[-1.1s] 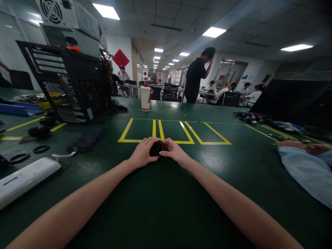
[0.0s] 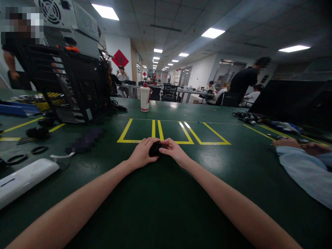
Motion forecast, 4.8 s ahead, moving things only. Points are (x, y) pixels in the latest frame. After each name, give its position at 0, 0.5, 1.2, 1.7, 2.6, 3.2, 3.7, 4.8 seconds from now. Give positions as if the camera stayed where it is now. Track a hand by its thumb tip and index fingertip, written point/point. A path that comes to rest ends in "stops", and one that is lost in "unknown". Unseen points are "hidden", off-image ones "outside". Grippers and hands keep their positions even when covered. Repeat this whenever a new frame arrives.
small black cylindrical part: (155, 149) (155, 149) (156, 149) (156, 149) (156, 149) (151, 147) (132, 246) hidden
left hand: (158, 156)/(161, 141) (158, 156)/(161, 141) (158, 156)/(161, 141) (158, 156)/(161, 141) (158, 156)/(161, 141) (155, 152)/(152, 141) outside/(149, 217) unknown
right hand: (161, 151)/(162, 144) (161, 151)/(162, 144) (162, 147)/(161, 143) (161, 147)/(161, 143) (161, 154)/(163, 145) (162, 158)/(161, 150) outside/(143, 238) (252, 188)/(246, 184)

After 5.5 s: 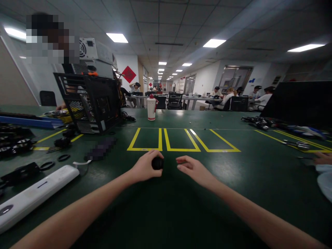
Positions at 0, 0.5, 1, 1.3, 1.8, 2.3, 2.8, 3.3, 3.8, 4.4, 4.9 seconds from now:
small black cylindrical part: (158, 163) (164, 152) (164, 154) stops
left hand: (161, 171)/(163, 159) (169, 160)/(166, 145) (170, 161)/(166, 147) (171, 161)/(169, 145) (170, 163)/(170, 147) stops
right hand: (179, 167)/(176, 160) (168, 151)/(167, 148) (169, 152)/(167, 148) (171, 152)/(168, 148) (170, 160)/(170, 151) (171, 158)/(170, 151) (171, 156)/(170, 151) stops

